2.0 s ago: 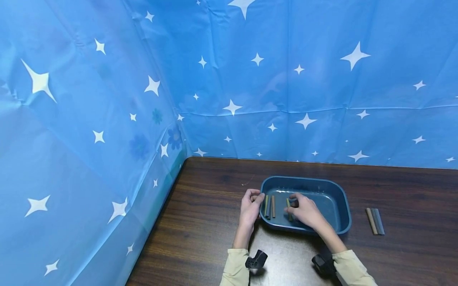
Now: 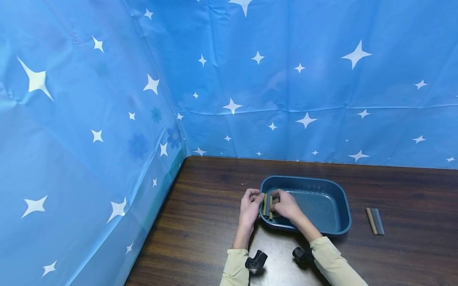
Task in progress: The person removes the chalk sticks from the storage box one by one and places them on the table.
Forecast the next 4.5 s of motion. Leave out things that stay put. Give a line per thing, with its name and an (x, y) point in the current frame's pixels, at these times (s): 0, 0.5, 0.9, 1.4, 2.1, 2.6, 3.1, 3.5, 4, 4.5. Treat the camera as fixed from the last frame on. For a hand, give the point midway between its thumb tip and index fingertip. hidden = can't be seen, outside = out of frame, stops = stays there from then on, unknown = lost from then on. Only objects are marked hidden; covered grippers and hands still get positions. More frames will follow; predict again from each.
yellow chalk stick: (270, 207) (273, 204) (284, 197) (297, 194) (313, 194) (331, 194) (355, 198) (371, 205) (383, 213) (386, 220)
right hand: (262, 198) (265, 194) (275, 186) (287, 183) (303, 185) (319, 185) (341, 190) (356, 195) (369, 202) (373, 209)

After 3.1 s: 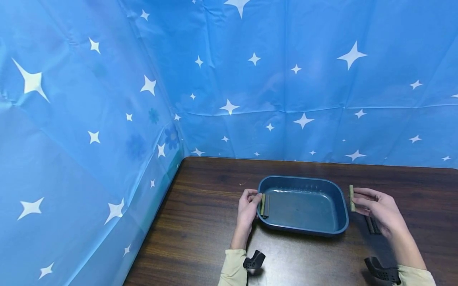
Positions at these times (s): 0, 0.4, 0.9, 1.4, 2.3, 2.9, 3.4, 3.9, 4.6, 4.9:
yellow chalk stick: (352, 198) (368, 204) (379, 212) (383, 219) stops
right hand: (338, 190) (353, 194) (366, 201) (370, 208) (373, 204) (361, 195) (348, 192) (328, 192) (299, 195) (291, 195)

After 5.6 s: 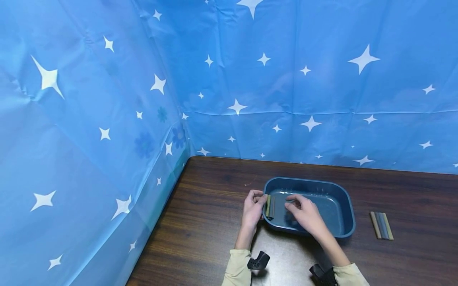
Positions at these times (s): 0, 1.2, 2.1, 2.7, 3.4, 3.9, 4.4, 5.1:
blue-gray chalk stick: (272, 207) (272, 207) (272, 206) (273, 206) (274, 206) (277, 204) (286, 200) (304, 197)
right hand: (277, 198) (264, 197) (263, 199) (263, 200) (266, 198) (271, 194) (278, 189) (293, 185)

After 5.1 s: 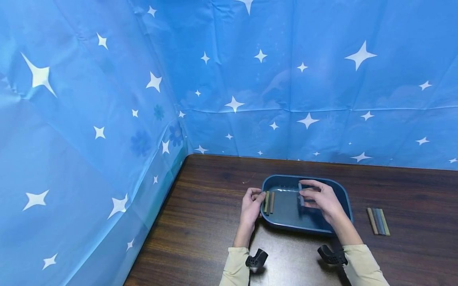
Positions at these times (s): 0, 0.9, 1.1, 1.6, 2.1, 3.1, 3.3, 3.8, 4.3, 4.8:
blue-gray chalk stick: (301, 195) (337, 193) (342, 192) (362, 198) (378, 205) (390, 221) stops
right hand: (290, 182) (322, 180) (328, 181) (346, 187) (361, 193) (375, 209) (375, 208) (383, 204) (362, 193) (335, 187)

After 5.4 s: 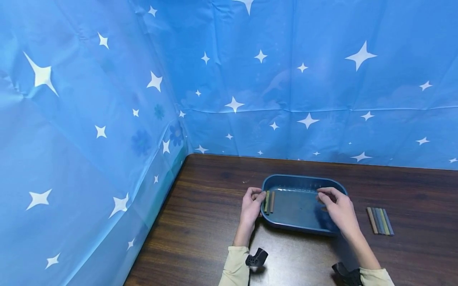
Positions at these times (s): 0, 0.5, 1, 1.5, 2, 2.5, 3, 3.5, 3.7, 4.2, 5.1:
brown chalk stick: (272, 202) (272, 202) (272, 202) (270, 202) (270, 201) (270, 201) (270, 200) (275, 197) (278, 197) (292, 192) (320, 190)
right hand: (307, 188) (289, 189) (273, 194) (263, 196) (262, 195) (262, 195) (263, 192) (266, 189) (269, 188) (281, 183) (307, 180)

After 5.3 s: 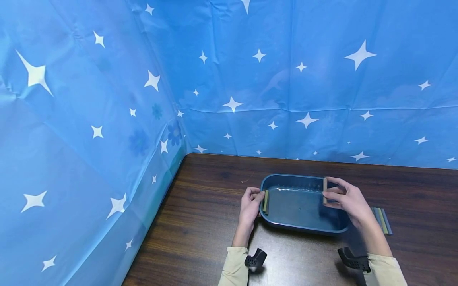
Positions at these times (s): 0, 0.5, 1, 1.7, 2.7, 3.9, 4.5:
brown chalk stick: (325, 191) (343, 193) (360, 198) (385, 210) (391, 221) (391, 222) hidden
right hand: (313, 181) (330, 183) (347, 188) (370, 201) (378, 213) (375, 196) (347, 189)

